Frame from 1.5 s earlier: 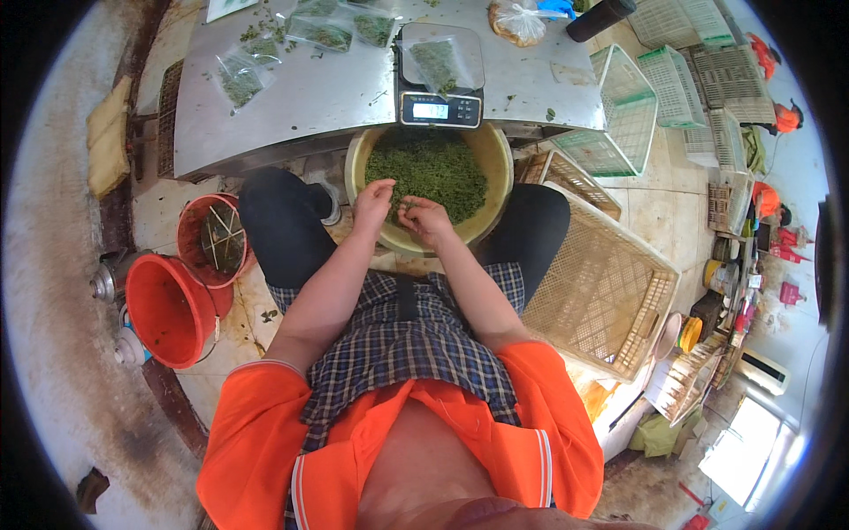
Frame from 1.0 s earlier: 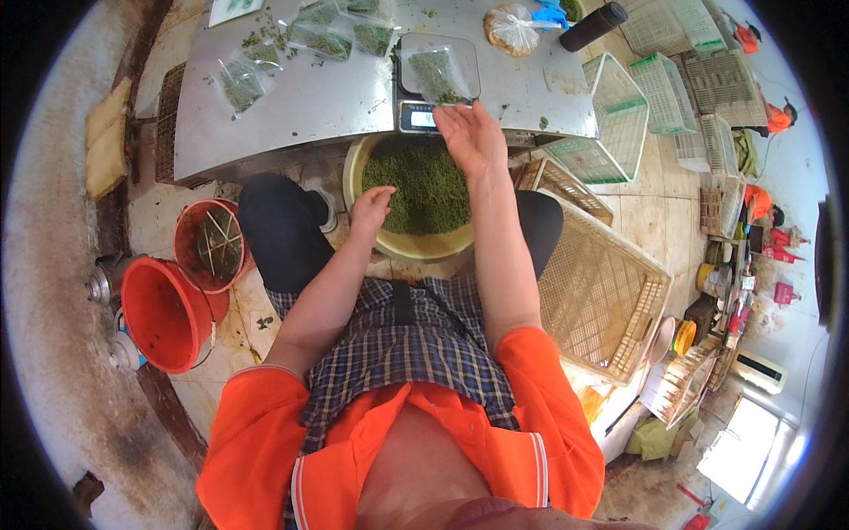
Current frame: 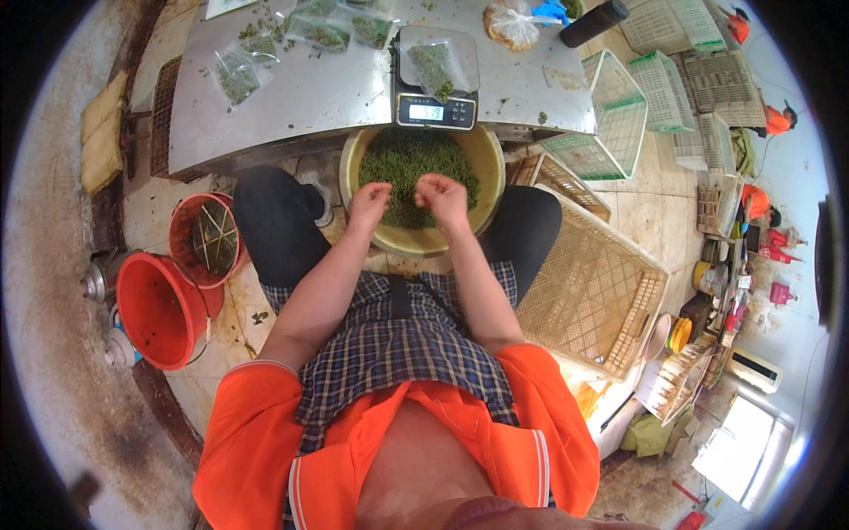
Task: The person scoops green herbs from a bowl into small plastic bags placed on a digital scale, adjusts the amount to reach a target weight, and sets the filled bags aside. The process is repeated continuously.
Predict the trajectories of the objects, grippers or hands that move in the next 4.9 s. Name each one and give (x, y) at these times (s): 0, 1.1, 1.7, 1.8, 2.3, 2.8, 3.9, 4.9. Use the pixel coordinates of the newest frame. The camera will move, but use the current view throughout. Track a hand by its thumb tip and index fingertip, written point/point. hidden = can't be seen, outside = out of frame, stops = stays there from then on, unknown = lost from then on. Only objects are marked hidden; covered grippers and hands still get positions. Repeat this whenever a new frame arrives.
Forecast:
small clear bag of green herbs: (431, 66) (431, 66) (432, 63) (437, 54) (394, 195) (456, 185) (532, 232) hidden
left hand: (386, 189)/(389, 187) (385, 189)/(390, 186) (402, 189)/(397, 168) (400, 168)/(389, 139) (418, 220)/(416, 198) (466, 202)/(477, 171) (431, 203)/(435, 195) (218, 79)/(216, 82)
right hand: (419, 181)/(418, 181) (398, 215)/(400, 215) (439, 100)/(443, 87) (447, 82)/(448, 70) (426, 216)/(432, 208) (526, 212)/(537, 189) (548, 225)/(547, 226) (549, 185)/(547, 175)

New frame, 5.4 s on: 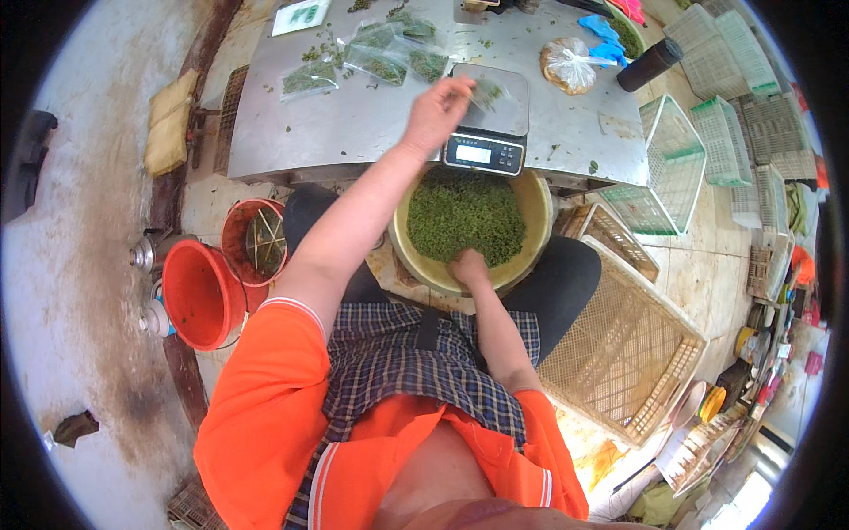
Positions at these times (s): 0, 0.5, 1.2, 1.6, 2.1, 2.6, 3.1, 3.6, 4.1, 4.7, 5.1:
left hand: (466, 99)/(468, 96) (438, 191)/(442, 184) (439, 223)/(442, 218) (440, 218)/(443, 214) (435, 225)/(438, 215) (440, 224)/(446, 218) (446, 221)/(451, 219) (443, 220)/(449, 218) (436, 217)/(442, 216) stops
right hand: (450, 263)/(455, 260) (425, 248)/(432, 246) (480, 223)/(475, 215) (507, 183)/(498, 176) (436, 251)/(440, 247) (497, 152)/(498, 155) (508, 174)/(508, 167) (509, 161)/(506, 141) (437, 252)/(439, 251) (504, 149)/(507, 143) (473, 235)/(471, 231)

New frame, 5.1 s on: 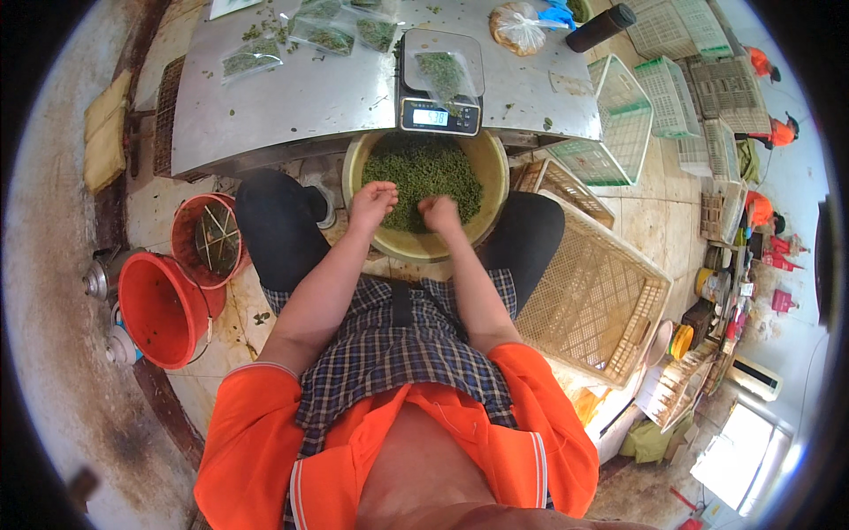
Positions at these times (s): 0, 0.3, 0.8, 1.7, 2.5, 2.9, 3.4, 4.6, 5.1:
small clear bag of green herbs: (440, 73) (440, 73) (440, 73) (440, 73) (444, 156) (450, 160) (512, 203) hidden hidden
small clear bag of green herbs: (322, 37) (322, 37) (322, 37) (322, 37) (322, 37) (322, 37) (322, 37) (309, 42) (420, 51)
left hand: (391, 190)/(395, 186) (388, 191)/(392, 187) (405, 193)/(404, 195) (400, 199)/(401, 181) (439, 183)/(434, 154) (451, 186)/(447, 158) (497, 214)/(511, 179) (290, 39)/(283, 44) (415, 52)/(411, 47)
right hand: (428, 202)/(425, 199) (390, 223)/(397, 220) (425, 197)/(426, 192) (469, 155)/(471, 147) (463, 135)/(453, 124) (480, 174)/(474, 148) (541, 222)/(553, 204) (570, 212)/(571, 206) (418, 194)/(418, 182)

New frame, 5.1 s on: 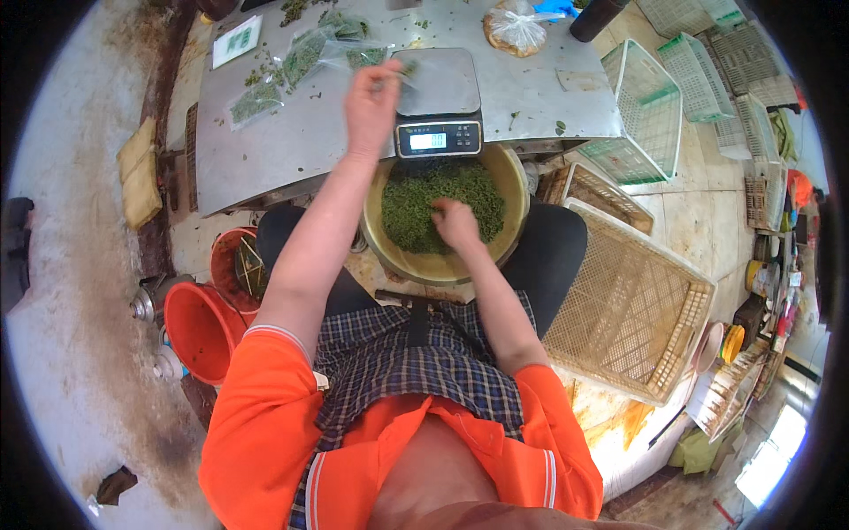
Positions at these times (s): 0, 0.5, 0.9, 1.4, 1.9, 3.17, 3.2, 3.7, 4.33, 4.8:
small clear bag of green herbs: (403, 76) (424, 90) (424, 90) (424, 90) hidden hidden hidden hidden hidden hidden
small clear bag of green herbs: (365, 58) (365, 58) (365, 58) (365, 58) (365, 58) (365, 58) (365, 58) (347, 58) (424, 85) (424, 85)
left hand: (395, 80)/(390, 76) (392, 174)/(393, 163) (414, 213)/(416, 209) (414, 216)/(414, 198) (411, 188)/(406, 158) (409, 188)/(414, 180) (398, 169)/(402, 161) (332, 49)/(327, 49) (407, 151)/(402, 130) (406, 206)/(418, 209)
right hand: (437, 218)/(436, 205) (421, 241)/(420, 238) (419, 225)/(421, 215) (453, 153)/(460, 145) (415, 191)/(414, 186) (527, 328)/(530, 331) (526, 329)/(530, 331) (577, 258)/(581, 251) (406, 247)/(412, 240) (413, 221)/(413, 212)

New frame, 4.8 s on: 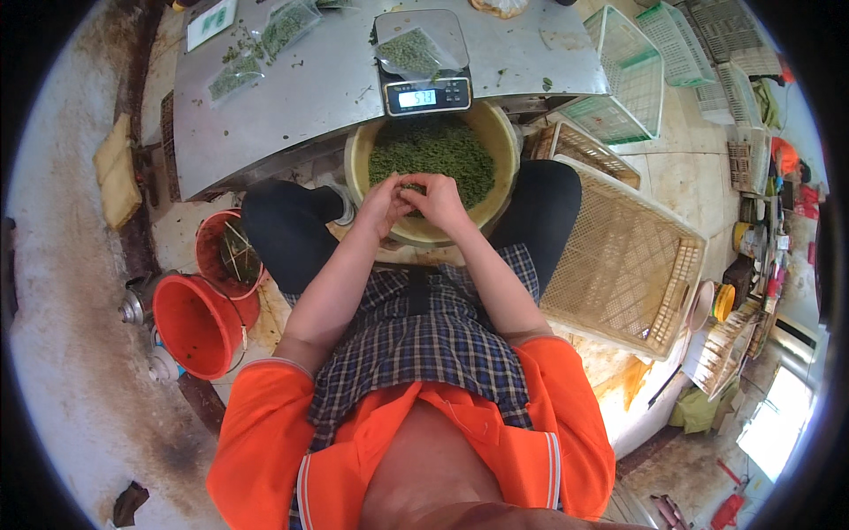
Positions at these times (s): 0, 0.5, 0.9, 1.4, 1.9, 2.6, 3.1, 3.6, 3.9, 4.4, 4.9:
right hand: (406, 191)/(405, 182) (435, 130)/(441, 100) (439, 118)/(444, 113) (446, 123)/(448, 98) (434, 145)/(439, 139) (430, 102)/(435, 85) (445, 162)/(442, 152) (445, 98)/(437, 76) (446, 105)/(446, 97) (461, 117)/(461, 102) (462, 128)/(458, 115)

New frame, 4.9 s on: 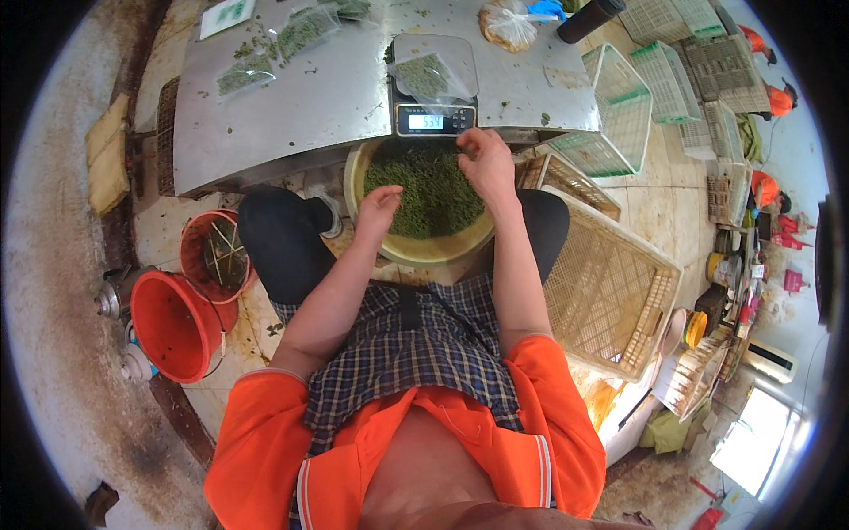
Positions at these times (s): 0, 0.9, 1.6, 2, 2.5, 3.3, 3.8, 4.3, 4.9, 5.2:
small clear bag of green herbs: (424, 77) (474, 184) (533, 303) hidden hidden hidden hidden hidden hidden hidden
small clear bag of green herbs: (304, 33) (304, 33) (304, 33) (315, 34) (414, 84) (425, 75) stops
left hand: (396, 196)/(400, 189) (448, 175)/(452, 149) (250, 35)/(249, 39) (300, 43)/(293, 49) (394, 97)/(395, 92) (384, 196)/(388, 194) (393, 198)/(399, 197) (397, 192)/(409, 193) stops
right hand: (465, 152)/(463, 140) (504, 189)/(509, 175) (536, 308)/(540, 309) (503, 309)/(509, 304) (514, 213)/(515, 202) (402, 214)/(403, 210) (439, 129)/(450, 96) (438, 161)/(443, 157) (447, 106)/(451, 103) (442, 110)/(447, 106)

